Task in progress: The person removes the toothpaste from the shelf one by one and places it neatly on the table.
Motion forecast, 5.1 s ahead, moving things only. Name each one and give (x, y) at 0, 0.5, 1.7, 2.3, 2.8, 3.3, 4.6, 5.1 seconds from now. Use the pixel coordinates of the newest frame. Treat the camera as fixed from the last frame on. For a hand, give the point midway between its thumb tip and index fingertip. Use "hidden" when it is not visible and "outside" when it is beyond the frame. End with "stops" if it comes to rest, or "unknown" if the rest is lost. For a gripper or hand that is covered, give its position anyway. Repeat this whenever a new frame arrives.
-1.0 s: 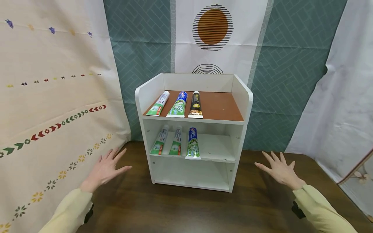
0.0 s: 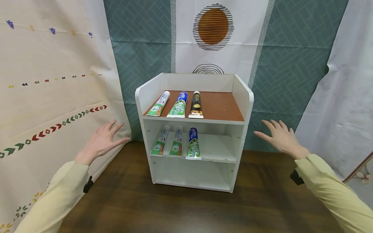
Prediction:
black toothpaste tube: (196, 105) (196, 105) (196, 105) (196, 105) (196, 105) (196, 105) (199, 98) (215, 86)
left hand: (123, 132) (126, 114) (140, 84) (145, 94) stops
right hand: (260, 127) (257, 105) (236, 68) (209, 85) (201, 98) (193, 102) (195, 94) (213, 82)

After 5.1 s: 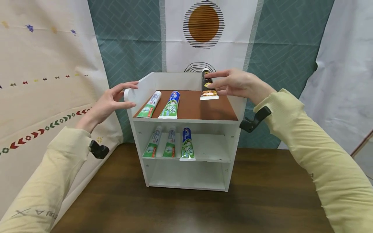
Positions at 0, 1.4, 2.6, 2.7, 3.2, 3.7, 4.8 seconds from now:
black toothpaste tube: (207, 85) (270, 118) (262, 167) (261, 169) (258, 177) stops
right hand: (205, 81) (269, 117) (261, 168) (260, 171) (257, 178) (256, 180) (258, 182)

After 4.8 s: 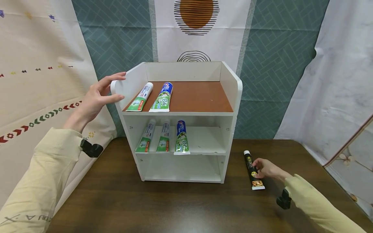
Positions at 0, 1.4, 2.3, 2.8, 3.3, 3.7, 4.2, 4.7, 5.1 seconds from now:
right hand: (253, 173) (257, 113) (232, 57) (198, 62) (175, 81) (165, 93) (161, 94) (156, 95) (160, 92)

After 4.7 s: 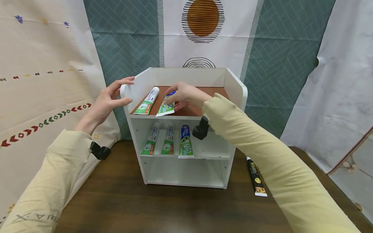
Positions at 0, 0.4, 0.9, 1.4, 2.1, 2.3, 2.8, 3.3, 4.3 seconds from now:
blue and green toothpaste tube: (168, 102) (171, 99) (177, 91) (198, 73) (243, 71) (252, 77) (264, 96) (267, 123) (270, 167)
right hand: (163, 99) (167, 96) (177, 86) (196, 67) (243, 66) (253, 70) (264, 92) (266, 120) (267, 165)

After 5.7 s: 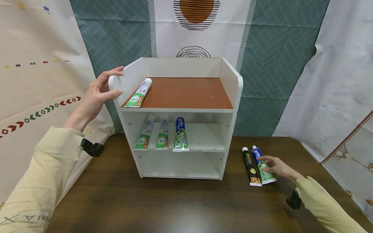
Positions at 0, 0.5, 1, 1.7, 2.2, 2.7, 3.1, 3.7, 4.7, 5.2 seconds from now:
right hand: (259, 166) (260, 166) (261, 166) (262, 160) (256, 131) (255, 94) (246, 65) (201, 58) (146, 91) (133, 94)

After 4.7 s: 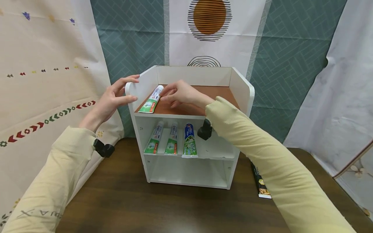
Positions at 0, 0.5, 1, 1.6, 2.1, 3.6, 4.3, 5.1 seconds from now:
white and green toothpaste tube: (153, 100) (151, 101) (151, 103) (156, 98) (173, 89) (261, 77) (268, 119) (272, 153)
right hand: (159, 98) (147, 100) (144, 101) (153, 98) (171, 91) (265, 78) (268, 122) (272, 157)

